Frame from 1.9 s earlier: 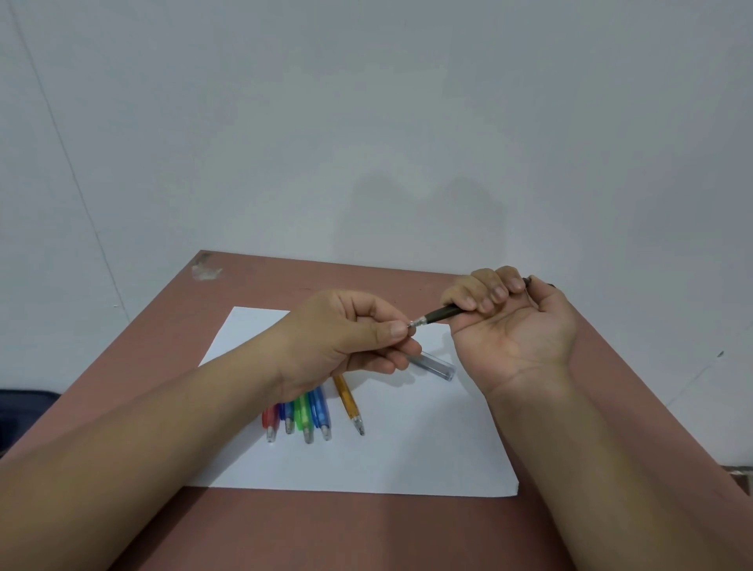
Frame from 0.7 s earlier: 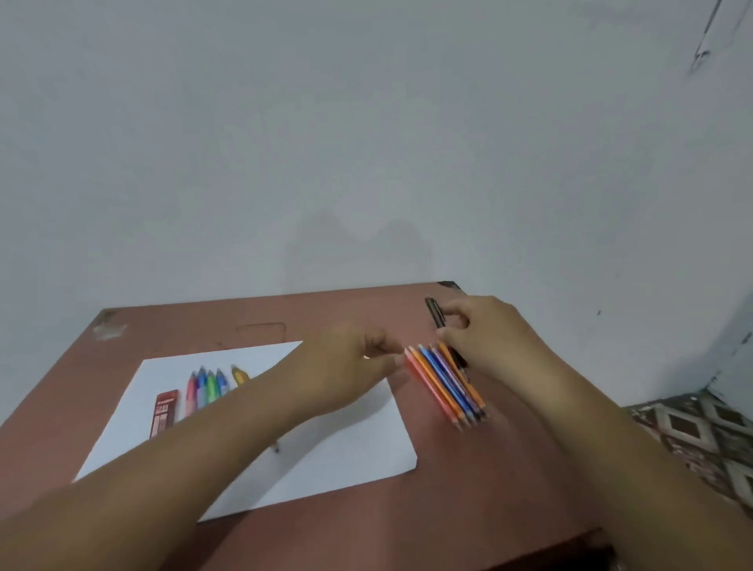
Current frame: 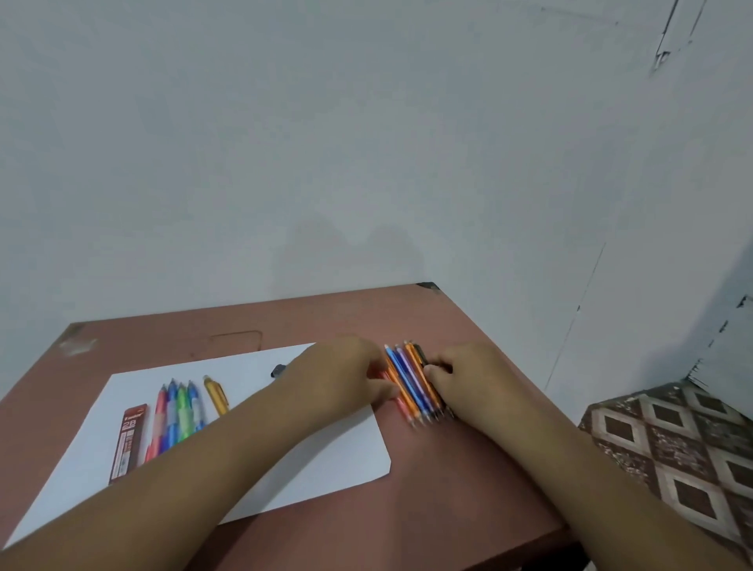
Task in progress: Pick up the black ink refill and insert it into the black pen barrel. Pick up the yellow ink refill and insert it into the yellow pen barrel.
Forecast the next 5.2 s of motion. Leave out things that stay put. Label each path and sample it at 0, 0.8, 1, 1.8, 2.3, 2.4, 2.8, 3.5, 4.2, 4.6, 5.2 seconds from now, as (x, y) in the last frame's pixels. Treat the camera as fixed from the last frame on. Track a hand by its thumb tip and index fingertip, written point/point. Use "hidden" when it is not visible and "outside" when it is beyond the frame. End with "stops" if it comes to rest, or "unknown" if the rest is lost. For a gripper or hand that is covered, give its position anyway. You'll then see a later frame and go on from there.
black mechanical pencil: (431, 372) (393, 357) stops
yellow mechanical pencil: (221, 403) (221, 403) (203, 422) (180, 361) (187, 340) (189, 340) (190, 338) (198, 349) (200, 350) (199, 351) (221, 344)
small yellow pencil cap: (207, 379) (207, 379) (202, 381) (215, 303) (243, 308) (243, 308) (256, 332) (251, 381) stops
tiny gray pencil eraser: hidden hidden hidden hidden hidden hidden (227, 329) (237, 343) (255, 389) (260, 394) (260, 394)
left hand: (401, 384)/(389, 365) (185, 367)/(199, 361) (188, 369)/(205, 363) (206, 326)/(223, 343) (212, 331)/(227, 335) (214, 328)/(228, 329) (202, 337)/(210, 339) (208, 346)/(223, 342) (205, 348)/(221, 344) (209, 349)/(220, 344) (218, 349)/(231, 335)
right hand: (426, 362)/(424, 373) (249, 412)/(212, 418) (245, 426)/(207, 431) (209, 389)/(198, 376) (250, 307)/(235, 304) (249, 309)/(234, 310) (260, 333)/(251, 340) (248, 354)/(245, 346) (261, 378)/(264, 386) (269, 370)/(267, 371) (278, 330)/(269, 331)

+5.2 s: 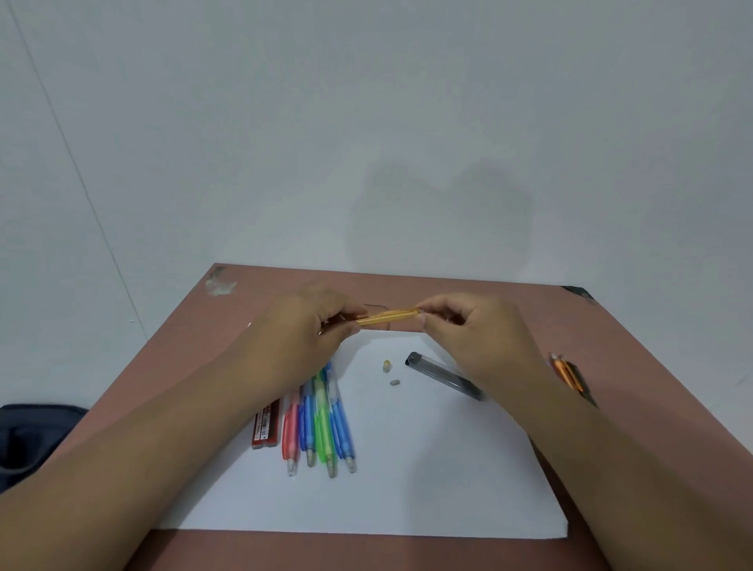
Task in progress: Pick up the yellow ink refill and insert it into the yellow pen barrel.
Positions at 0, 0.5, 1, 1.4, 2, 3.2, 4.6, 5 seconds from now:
yellow mechanical pencil: (368, 320) (377, 341) (397, 347) stops
clear lead refill case with black lid: (445, 376) (445, 376) (431, 350) (418, 335) (415, 338) (417, 313) (420, 309) (412, 314)
left hand: (356, 322)/(370, 310) (355, 330)/(369, 325) (366, 323)/(377, 313) (375, 321)/(395, 307) (367, 302)/(391, 313) (370, 318)/(391, 324) (368, 314)/(388, 331) (363, 306)/(383, 325)
right hand: (423, 315)/(414, 315) (431, 337)/(426, 332) (425, 354)/(436, 351) (405, 346)/(411, 334) (404, 351)/(396, 327) (446, 321)/(394, 294) (440, 315)/(397, 254) (441, 317)/(389, 275)

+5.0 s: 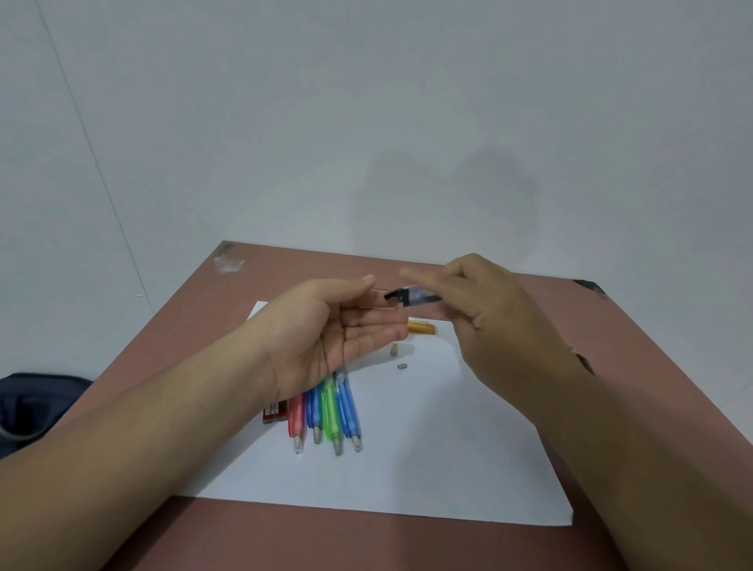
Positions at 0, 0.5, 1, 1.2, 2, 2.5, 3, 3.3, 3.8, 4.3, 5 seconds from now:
clear lead refill case with black lid: (426, 295) (427, 303) (426, 305) (428, 290) (431, 289) (437, 287) (442, 288) (445, 287) (450, 283) (448, 284) (428, 297)
thin pencil lead: hidden hidden hidden hidden (398, 301) (399, 296) (400, 291) (399, 289) (380, 275) (387, 276) (384, 270)
left hand: (374, 287)/(393, 308) (374, 287)/(396, 311) (375, 289)/(395, 311) (375, 288)/(396, 311) (390, 309)/(393, 314) (381, 298)/(387, 299) (374, 289)/(381, 292) (371, 285)/(378, 288) (337, 263)/(347, 273) (359, 269)/(364, 277) (361, 264)/(367, 270)
right hand: (452, 303)/(402, 257) (459, 309)/(400, 263) (454, 309)/(399, 268) (452, 301)/(403, 256) (446, 301)/(414, 251) (440, 298)/(424, 247) (440, 297)/(428, 255) (442, 296)/(431, 255) (447, 292)/(437, 253) (441, 291)/(428, 264) (418, 301)/(419, 288)

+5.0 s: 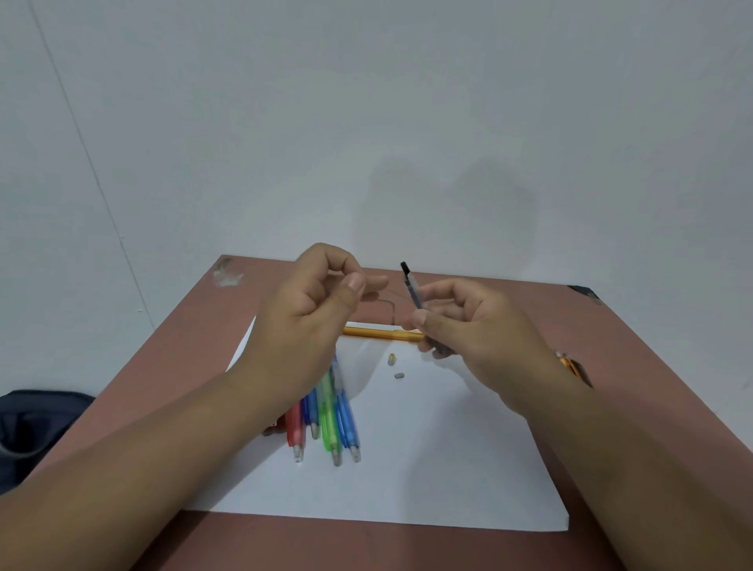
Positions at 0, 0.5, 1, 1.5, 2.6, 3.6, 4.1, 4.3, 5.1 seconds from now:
yellow mechanical pencil: (380, 333) (380, 333) (380, 333) (380, 333) (384, 335) (377, 297) (380, 300) stops
clear lead refill case with black lid: (421, 308) (435, 309) (440, 315) (458, 364) (476, 382) stops
thin pencil lead: (379, 283) (360, 265) (363, 263) (375, 281) (428, 288) (453, 266) (458, 270) (456, 270) (426, 279)
left hand: (356, 277)/(362, 282) (325, 260)/(334, 268) (324, 252)/(334, 261) (344, 264)/(351, 266) (380, 327)/(382, 326) (360, 301)/(381, 291) (366, 304)/(385, 297) (367, 302)/(382, 297) (374, 305)/(389, 304)
right hand: (413, 312)/(413, 298) (419, 311)/(430, 291) (426, 316)/(432, 267) (439, 362)/(420, 359) (434, 302)/(428, 304) (459, 276)/(454, 270) (450, 282)/(447, 275) (449, 280)/(448, 272) (435, 292)/(432, 269)

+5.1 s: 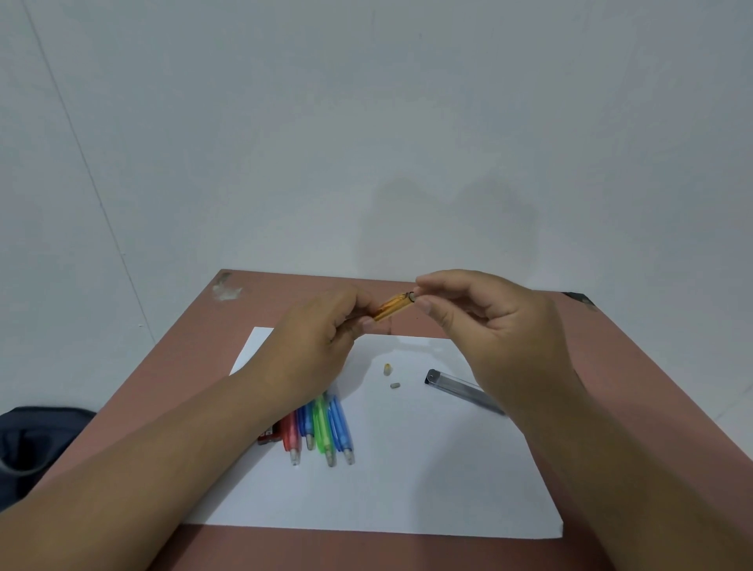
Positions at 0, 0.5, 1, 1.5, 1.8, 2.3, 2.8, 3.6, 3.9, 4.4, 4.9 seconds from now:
yellow mechanical pencil: (380, 312) (372, 304) (369, 302) (367, 299) (369, 301) (375, 306) (364, 306) (360, 305) (365, 306) (388, 320) (493, 298)
small yellow pencil cap: (387, 370) (387, 370) (387, 370) (387, 370) (387, 370) (387, 370) (387, 370) (423, 294) (414, 300) (426, 290) (546, 259)
tiny gray pencil eraser: (395, 385) (395, 385) (400, 351) (419, 297) (419, 298) (421, 312) (408, 304) (402, 297) (409, 302) hidden hidden
left hand: (368, 317)/(383, 315) (362, 310)/(372, 307) (347, 305)/(373, 290) (341, 304)/(370, 288) (343, 305)/(372, 289) (349, 306)/(374, 293) (338, 306)/(365, 295) (337, 305)/(363, 295) (341, 309)/(367, 295) (373, 326)/(400, 313) (368, 290)/(422, 339)
right hand: (426, 303)/(421, 281) (414, 345)/(405, 349) (408, 347)/(408, 356) (432, 302)/(427, 306) (431, 301)/(426, 306) (434, 313)/(430, 320) (437, 310)/(426, 310) (433, 293)/(426, 288) (423, 302)/(415, 294) (427, 289)/(416, 287) (541, 247)/(520, 266)

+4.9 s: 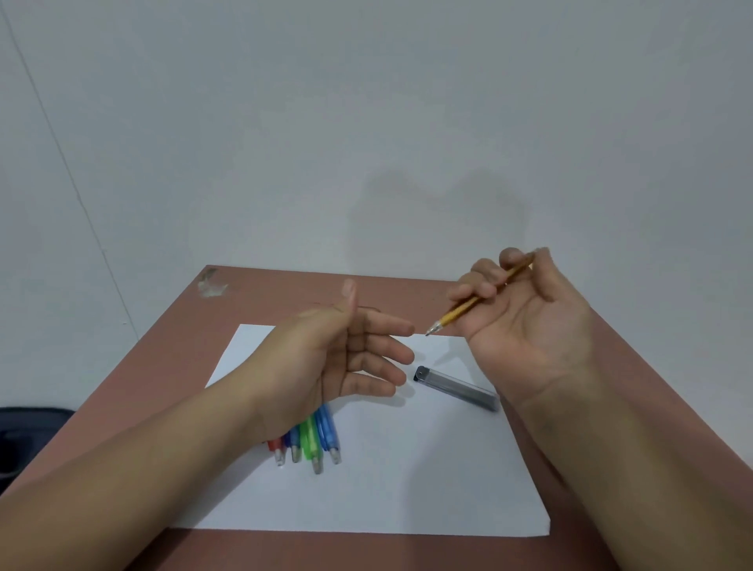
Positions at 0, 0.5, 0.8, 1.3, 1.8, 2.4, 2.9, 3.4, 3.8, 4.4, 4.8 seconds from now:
small yellow pencil cap: (535, 254) (552, 268) (557, 264) (558, 267) (560, 266) (558, 270) (557, 270) (547, 273) stops
left hand: (355, 286)/(410, 336) (367, 292)/(429, 343) (368, 292)/(429, 344) (367, 291)/(429, 342) (366, 292)/(428, 339) (364, 291)/(426, 339) (391, 344)/(423, 342) (409, 347)/(417, 348) (401, 343)/(409, 346) (400, 346)/(420, 343) (403, 344)/(412, 346)
right hand: (531, 242)/(510, 261) (547, 258)/(536, 286) (550, 256)/(534, 286) (551, 260)/(538, 289) (553, 259)/(540, 288) (549, 263)/(539, 290) (547, 263)/(540, 293) (540, 265)/(532, 294) (541, 264)/(525, 294) (542, 267)/(535, 295) (539, 266)/(530, 298)

